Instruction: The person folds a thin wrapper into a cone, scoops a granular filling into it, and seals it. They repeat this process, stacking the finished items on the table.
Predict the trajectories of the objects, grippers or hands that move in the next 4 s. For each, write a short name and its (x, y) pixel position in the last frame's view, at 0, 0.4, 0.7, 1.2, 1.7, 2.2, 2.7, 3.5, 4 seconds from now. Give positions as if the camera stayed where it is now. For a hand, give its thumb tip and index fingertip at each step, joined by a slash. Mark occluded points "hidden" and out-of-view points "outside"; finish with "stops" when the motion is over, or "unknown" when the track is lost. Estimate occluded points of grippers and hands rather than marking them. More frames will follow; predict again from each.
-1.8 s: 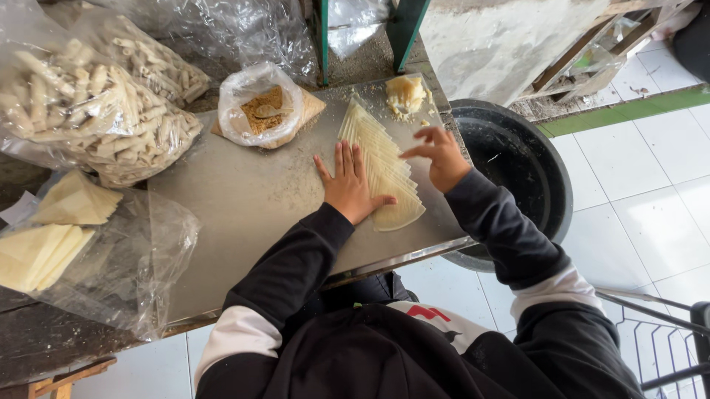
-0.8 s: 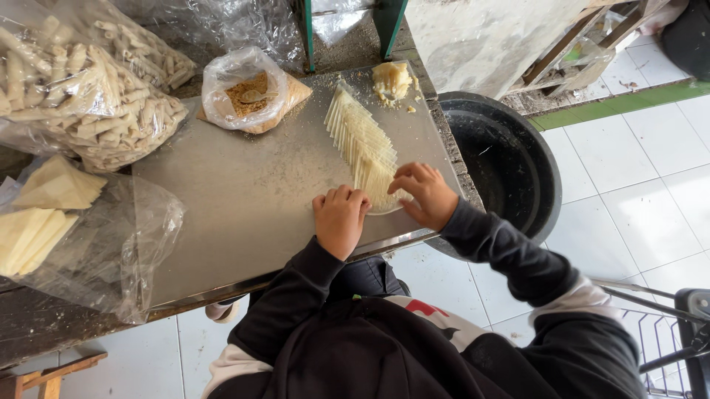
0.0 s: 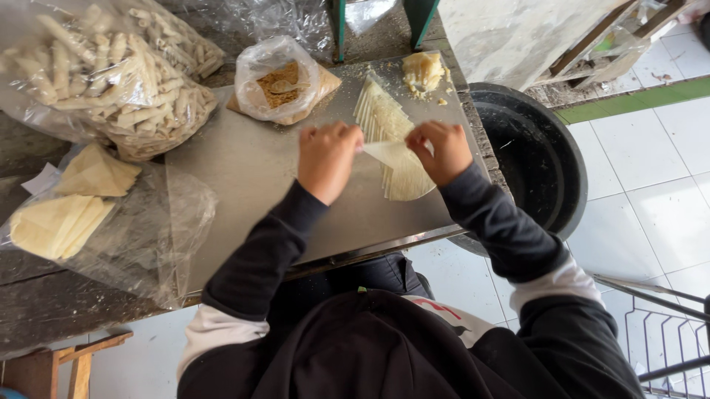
triangular pastry wrapper: (388, 154) (318, 160) (315, 165) (315, 165) (315, 165) (319, 164) (316, 168) (309, 169) (309, 170)
small translucent spoon: (286, 86) (286, 86) (286, 86) (301, 46) (299, 63) (302, 66) (326, 100) (319, 173) (336, 159)
small plastic bag of brown filling: (278, 82) (278, 82) (278, 82) (287, 61) (281, 78) stops
left hand: (357, 139)/(357, 145) (291, 168)/(295, 171) (270, 98)/(243, 102) (269, 48)/(275, 55) (282, 130)/(260, 125) (307, 169)/(298, 168) (299, 180)/(286, 168) (290, 177)/(278, 166) (287, 188)/(278, 170)
right hand: (410, 139)/(412, 141) (352, 155)/(342, 144) (311, 88)/(322, 69) (319, 40)/(318, 38) (313, 45)/(308, 47) (314, 45)/(308, 46) (356, 86)/(346, 87) (354, 171)/(338, 167) (371, 160)/(358, 157)

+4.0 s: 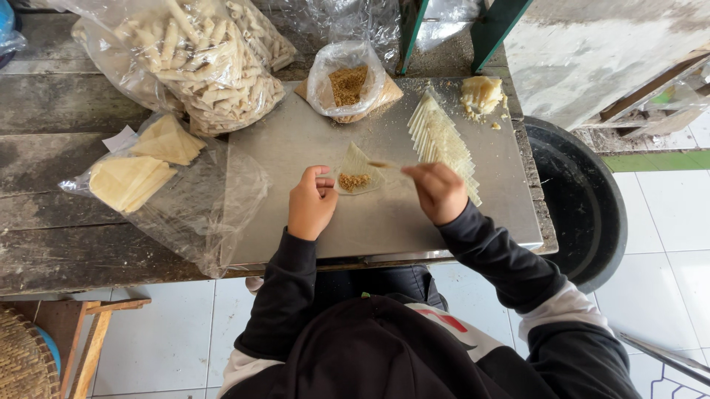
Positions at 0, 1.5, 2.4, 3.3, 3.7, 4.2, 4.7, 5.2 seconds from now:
small translucent spoon: (387, 165) (403, 81) stops
left hand: (332, 187)/(326, 168) (352, 180)/(347, 169) (351, 179)/(348, 169) (349, 177)/(346, 175) (351, 174)/(348, 171) (351, 172)/(343, 173) (352, 174)/(349, 172) (351, 171)/(348, 169)
right hand: (420, 172)/(408, 167) (385, 178)/(392, 171) (368, 180)/(366, 165) (360, 180)/(359, 176) (356, 177)/(362, 169) (357, 171)/(365, 169) (359, 173)/(364, 167) (363, 172)/(366, 165)

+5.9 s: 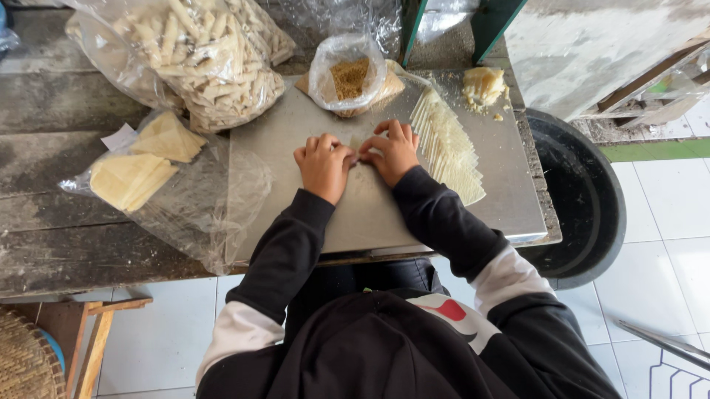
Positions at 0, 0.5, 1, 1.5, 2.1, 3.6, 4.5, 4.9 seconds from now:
triangular pastry wrapper: (463, 185) (463, 185) (463, 185) (463, 185) (458, 183) (387, 162) (376, 156) (377, 157)
small translucent spoon: (404, 73) (404, 73) (404, 73) (404, 73) (404, 73) (405, 77) (370, 69) (368, 74)
left hand: (355, 161)/(352, 157) (348, 144)/(334, 130) (341, 124)/(331, 123) unknown
right hand: (361, 159)/(365, 153) (354, 139)/(362, 130) (377, 132)/(381, 128) (445, 169)/(448, 164) (448, 212)/(453, 201) (409, 83)/(418, 73) (380, 58)/(378, 56) (376, 57)/(370, 58)

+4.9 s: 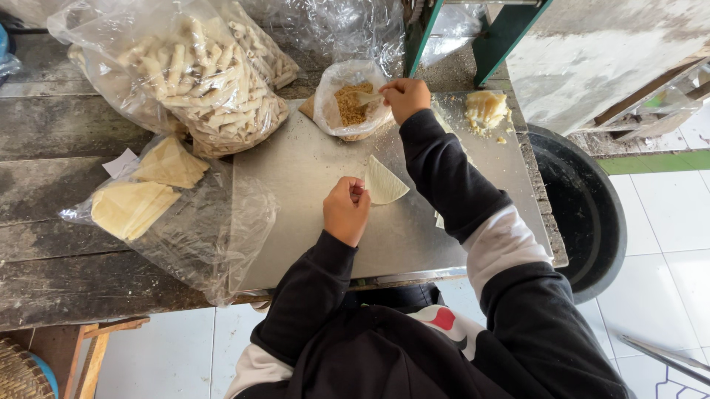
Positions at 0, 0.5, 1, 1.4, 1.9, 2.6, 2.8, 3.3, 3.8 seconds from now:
small translucent spoon: (372, 98) (391, 156) (385, 184) (392, 188) (381, 184) (396, 192) (402, 142) (362, 112) (362, 112)
left hand: (365, 191)/(361, 185) (360, 191)/(356, 184) (358, 188)/(351, 182) (358, 187)/(352, 182) (358, 190)/(344, 175) (358, 189)/(346, 174) (362, 192)/(350, 173) (373, 188)/(360, 172) (375, 187)/(363, 170)
right hand: (379, 81)/(373, 82) (422, 149)/(414, 146) (415, 185)/(409, 179) (434, 197)/(416, 189) (408, 186)/(393, 177) (430, 197)/(415, 190) (430, 155)/(418, 144) (399, 177)/(402, 167) (395, 186)/(400, 182)

